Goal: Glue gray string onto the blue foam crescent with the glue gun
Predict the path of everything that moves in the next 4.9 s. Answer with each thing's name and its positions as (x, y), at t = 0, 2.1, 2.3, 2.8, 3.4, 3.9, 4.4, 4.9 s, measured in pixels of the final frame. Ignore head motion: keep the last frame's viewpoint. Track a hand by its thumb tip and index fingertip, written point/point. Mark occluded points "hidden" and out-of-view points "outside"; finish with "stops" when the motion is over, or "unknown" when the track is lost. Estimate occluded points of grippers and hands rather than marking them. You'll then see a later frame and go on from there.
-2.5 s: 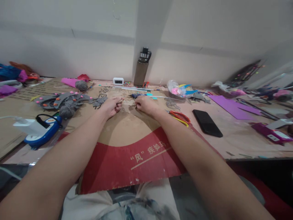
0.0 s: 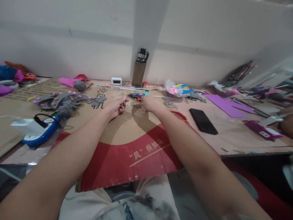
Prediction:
right hand: (143, 104)/(143, 104) (144, 97)/(143, 96) (141, 92)/(139, 93) (134, 101)/(132, 100) (137, 105)/(136, 106) (137, 106)/(134, 107) unknown

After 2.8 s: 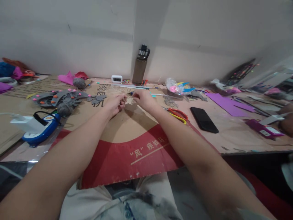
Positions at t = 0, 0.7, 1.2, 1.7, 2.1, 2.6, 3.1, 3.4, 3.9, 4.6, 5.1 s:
right hand: (135, 99)/(133, 98) (137, 103)/(137, 104) (137, 104)/(135, 105) unknown

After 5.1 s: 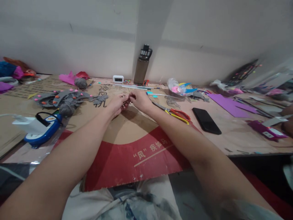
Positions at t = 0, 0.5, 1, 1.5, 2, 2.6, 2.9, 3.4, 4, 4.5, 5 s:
right hand: (131, 97)/(128, 99) (135, 104)/(135, 104) (135, 103)/(135, 103) (134, 103)/(135, 104) (134, 103)/(135, 104) (135, 103)/(135, 104) (135, 104)/(135, 104) (138, 101)/(137, 103) (137, 103)/(134, 104) stops

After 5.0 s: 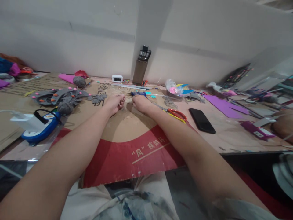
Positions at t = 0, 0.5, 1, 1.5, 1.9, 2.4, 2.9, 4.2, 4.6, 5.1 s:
short gray string pieces: (124, 98) (124, 97) (124, 98) (125, 98) (127, 97) (120, 97) (121, 97) (113, 94) (113, 95) (123, 96)
left hand: (125, 96)/(124, 97) (125, 96)/(125, 98) (125, 96)/(125, 98) (126, 96)/(126, 97) (129, 95)/(128, 97) (120, 92)/(120, 94) (120, 91)/(121, 95) (112, 86)/(113, 92) (112, 87)/(113, 93) (124, 92)/(123, 96)
right hand: (135, 102)/(134, 102) (137, 99)/(135, 101) (135, 103)/(134, 104) (137, 96)/(135, 98) (128, 96)/(128, 95) (134, 102)/(132, 103) (133, 103)/(132, 104) (124, 106)/(125, 106) (124, 109)/(124, 111) (133, 96)/(133, 98)

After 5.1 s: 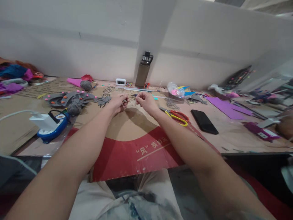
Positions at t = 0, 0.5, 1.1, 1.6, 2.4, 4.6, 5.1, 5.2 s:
short gray string pieces: (127, 98) (119, 95) (134, 96) (116, 93) (117, 97) (122, 98) (124, 91) (124, 92)
left hand: (128, 94)/(128, 98) (120, 88)/(121, 92) (132, 96)/(133, 97) (116, 85)/(116, 88) (116, 89)/(117, 93) (123, 95)/(122, 96) (123, 90)/(124, 94) (125, 90)/(124, 94)
right hand: (136, 97)/(137, 99) (129, 108)/(127, 105) (137, 95)/(133, 98) (131, 101)/(128, 98) unknown

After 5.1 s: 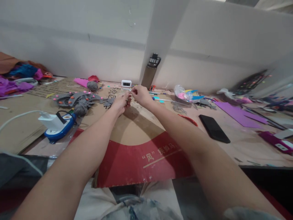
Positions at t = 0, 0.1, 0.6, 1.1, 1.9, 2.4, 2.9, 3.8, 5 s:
short gray string pieces: (130, 93) (130, 94) (142, 97) (161, 91) (157, 98) (151, 99) stops
left hand: (129, 92)/(130, 96) (131, 92)/(131, 96) (130, 91)/(130, 96) (200, 177)/(186, 178) (203, 186)/(190, 174) (155, 101)/(153, 101) (153, 101)/(148, 103) (154, 101)/(151, 102) (151, 100)/(151, 99)
right hand: (133, 92)/(131, 93) (131, 94)/(130, 95) (147, 98)/(142, 97) (164, 91)/(162, 91) (158, 101)/(156, 100) (151, 99)/(150, 99) (149, 100)/(148, 100) (150, 100)/(147, 101) (151, 100)/(152, 100)

